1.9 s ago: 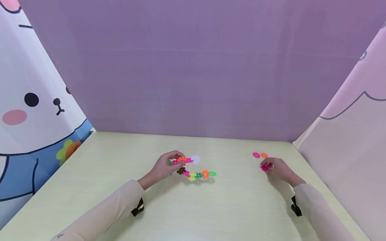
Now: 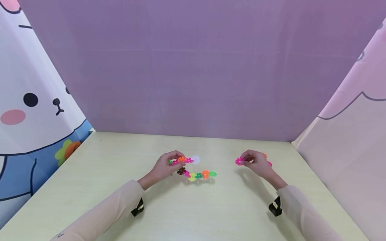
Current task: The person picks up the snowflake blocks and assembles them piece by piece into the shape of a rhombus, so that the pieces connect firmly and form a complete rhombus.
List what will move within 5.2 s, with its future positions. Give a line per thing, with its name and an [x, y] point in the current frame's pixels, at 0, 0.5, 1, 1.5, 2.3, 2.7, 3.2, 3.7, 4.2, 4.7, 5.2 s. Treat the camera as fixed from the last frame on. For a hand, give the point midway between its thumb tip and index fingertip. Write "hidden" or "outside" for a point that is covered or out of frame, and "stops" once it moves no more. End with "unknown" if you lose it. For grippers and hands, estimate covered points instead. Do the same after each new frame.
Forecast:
pink snowflake block: [239, 161] [220, 162] [206, 162] [202, 159] stops
left hand: [184, 162] [184, 162] [184, 161] [184, 161] [184, 160] [185, 160] [186, 160] [189, 161] [188, 161] [188, 161] [191, 159]
right hand: [240, 162] [221, 162] [207, 163] [204, 161] stops

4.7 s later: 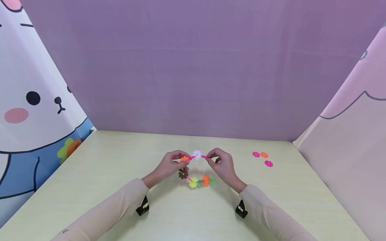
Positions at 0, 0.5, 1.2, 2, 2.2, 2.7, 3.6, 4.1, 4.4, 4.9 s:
pink snowflake block: [204, 157] [204, 157] [201, 158] [200, 158] [200, 157] [198, 158] stops
right hand: [206, 158] [204, 159] [202, 159] [200, 159] [200, 159] [218, 158] [252, 153] [254, 155] stops

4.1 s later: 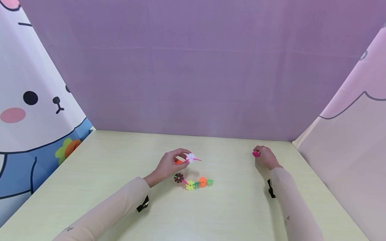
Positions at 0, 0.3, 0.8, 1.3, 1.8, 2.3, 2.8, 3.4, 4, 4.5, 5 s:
pink snowflake block: [256, 154] [256, 154] [256, 154] [256, 155] [244, 157] [226, 161] [210, 162] [202, 161] [200, 160] [199, 161] [198, 161]
right hand: [254, 155] [254, 156] [255, 155] [256, 154] [245, 156] [227, 161] [211, 161] [203, 160] [202, 159] [199, 161] [199, 161]

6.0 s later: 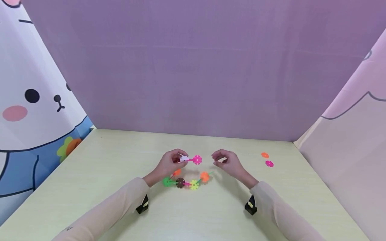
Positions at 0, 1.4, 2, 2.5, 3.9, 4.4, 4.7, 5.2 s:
pink snowflake block: [270, 163] [269, 163] [270, 163] [271, 164] [231, 163] [215, 161] [210, 161] [207, 161]
right hand: [212, 160] [268, 163] [268, 164] [271, 164] [232, 162] [217, 162] [211, 162] [208, 163]

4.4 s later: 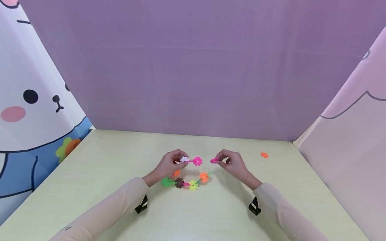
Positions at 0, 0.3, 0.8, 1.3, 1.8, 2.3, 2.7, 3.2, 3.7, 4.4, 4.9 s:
pink snowflake block: [214, 161] [209, 161] [206, 162] [205, 161] [205, 161] [204, 161] [204, 162] [204, 162] [204, 160] stops
right hand: [216, 162] [210, 162] [207, 163] [207, 163] [207, 162] [205, 163] [205, 163] [204, 164] [204, 162] stops

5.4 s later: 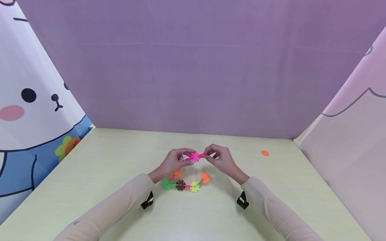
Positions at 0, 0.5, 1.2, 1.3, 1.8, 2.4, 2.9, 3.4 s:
right hand: [203, 156] [203, 157] [202, 158] [201, 158] [200, 157] [224, 155] [251, 152] [263, 152]

